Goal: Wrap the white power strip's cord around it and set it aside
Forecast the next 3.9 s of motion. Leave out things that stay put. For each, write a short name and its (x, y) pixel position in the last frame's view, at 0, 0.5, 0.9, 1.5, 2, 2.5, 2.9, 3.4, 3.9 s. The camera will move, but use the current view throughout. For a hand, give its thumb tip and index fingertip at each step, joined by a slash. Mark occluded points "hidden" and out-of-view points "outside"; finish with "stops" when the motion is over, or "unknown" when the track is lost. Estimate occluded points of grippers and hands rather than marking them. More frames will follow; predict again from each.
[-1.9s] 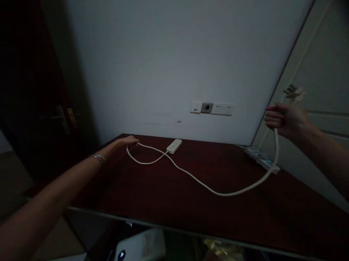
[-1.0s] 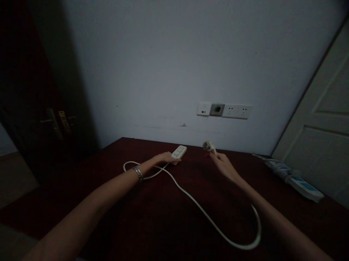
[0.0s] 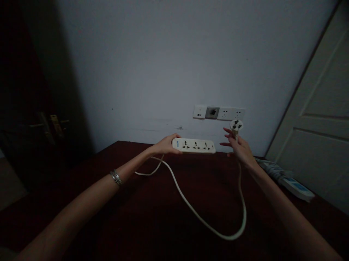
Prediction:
white power strip with cord: (194, 146) (204, 163) (205, 163) (239, 138) (233, 137) (219, 138) (217, 151) (213, 176) (212, 163)
left hand: (181, 154)/(182, 141) (182, 164)/(190, 146) (182, 155)/(184, 138) (166, 178)/(176, 157) (180, 154)/(181, 149) (199, 155)/(200, 151) (189, 166)/(190, 169) (195, 175)/(192, 169) (190, 153)/(191, 154)
right hand: (227, 136)/(224, 129) (222, 147)/(210, 158) (219, 167)/(213, 166) (251, 148)/(240, 146) (245, 142)/(232, 142) (229, 147)/(224, 146) (227, 153)/(225, 148) (225, 176)/(214, 167) (227, 165)/(216, 157)

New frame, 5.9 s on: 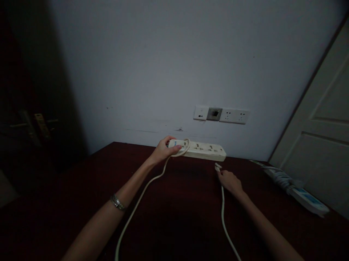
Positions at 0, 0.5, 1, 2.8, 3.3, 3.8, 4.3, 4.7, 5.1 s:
white power strip with cord: (197, 150) (200, 154) (201, 156) (205, 160) (204, 162) (215, 150) (208, 171) (205, 173) (207, 149)
left hand: (181, 147)/(177, 143) (183, 149)/(179, 144) (183, 152)/(180, 145) (183, 152)/(182, 154) (171, 133)/(179, 134) (177, 147)/(182, 148) (190, 157)/(193, 161) (183, 155)/(183, 157) (191, 157)/(191, 157)
right hand: (216, 171)/(219, 177) (217, 174)/(220, 180) (222, 165)/(227, 171) (215, 162)/(208, 155) (213, 164)/(209, 156) (221, 150)/(216, 154) (215, 171)/(207, 163) (217, 172)/(206, 165) (216, 152)/(212, 150)

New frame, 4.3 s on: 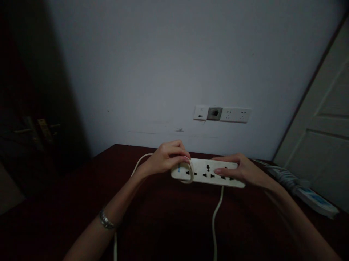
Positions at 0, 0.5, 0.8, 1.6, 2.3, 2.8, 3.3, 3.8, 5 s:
white power strip with cord: (208, 173) (205, 175) (207, 150) (214, 150) (214, 168) (211, 183) (212, 156) (217, 147) (209, 171)
left hand: (189, 159)/(192, 163) (183, 157)/(183, 159) (191, 158)/(191, 158) (202, 184)/(201, 180) (200, 163)/(192, 161) (192, 155)/(195, 156) (191, 154)/(191, 159) (203, 172)/(203, 171) (195, 169)/(194, 166)
right hand: (215, 173)/(208, 165) (217, 174)/(207, 167) (216, 153)/(212, 151) (220, 152)/(223, 147) (221, 168)/(219, 166) (221, 182)/(211, 176) (224, 156)/(217, 153) (226, 148)/(225, 150) (216, 173)/(213, 169)

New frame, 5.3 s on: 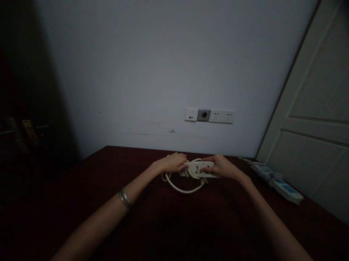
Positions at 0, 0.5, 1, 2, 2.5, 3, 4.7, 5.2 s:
white power strip with cord: (197, 170) (195, 172) (197, 164) (217, 138) (216, 134) (200, 118) (179, 43) (173, 138)
left hand: (188, 167)/(187, 166) (184, 166)/(184, 165) (181, 162)/(181, 162) (176, 180)/(171, 185) (169, 194)/(174, 185) (160, 175)/(161, 168) (160, 186)/(165, 185) (161, 132)/(168, 118)
right hand: (203, 171)/(199, 166) (200, 173)/(196, 167) (202, 165)/(202, 159) (225, 145)/(222, 143) (224, 140)/(220, 139) (213, 123)/(204, 120) (195, 39)/(183, 39) (186, 129)/(178, 119)

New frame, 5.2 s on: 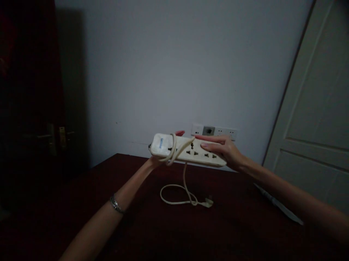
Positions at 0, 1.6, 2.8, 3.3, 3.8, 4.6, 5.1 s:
white power strip with cord: (188, 150) (200, 171) (201, 166) (200, 174) (198, 179) stops
left hand: (178, 145)/(183, 134) (184, 161)/(183, 163) (189, 179)/(187, 180) (195, 181)/(193, 178) (188, 171)/(193, 171) (189, 165)/(188, 169) (188, 166)/(189, 169)
right hand: (201, 145)/(193, 136) (210, 169)/(205, 164) (207, 165)/(205, 162) (203, 171)/(201, 169) (203, 177)/(200, 174) (203, 173)/(200, 169) (203, 174)/(201, 174)

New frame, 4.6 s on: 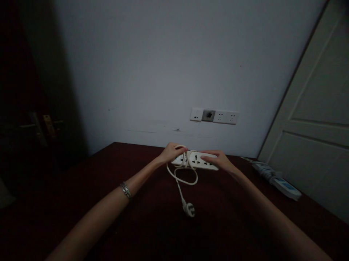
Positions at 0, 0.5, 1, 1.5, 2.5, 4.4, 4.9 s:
white power strip with cord: (195, 159) (195, 161) (188, 170) (185, 169) (200, 139) (250, 151) (230, 166)
left hand: (187, 150)/(186, 154) (186, 151)/(187, 154) (190, 157)/(194, 159) (186, 155)/(194, 150) (184, 186)/(185, 177) (111, 204)/(119, 208) (108, 191)/(102, 201)
right hand: (202, 158)/(198, 154) (202, 159)/(200, 158) (197, 172)/(194, 162) (196, 169)/(187, 154) (211, 141)/(211, 131) (242, 156)/(242, 153) (235, 161)/(239, 163)

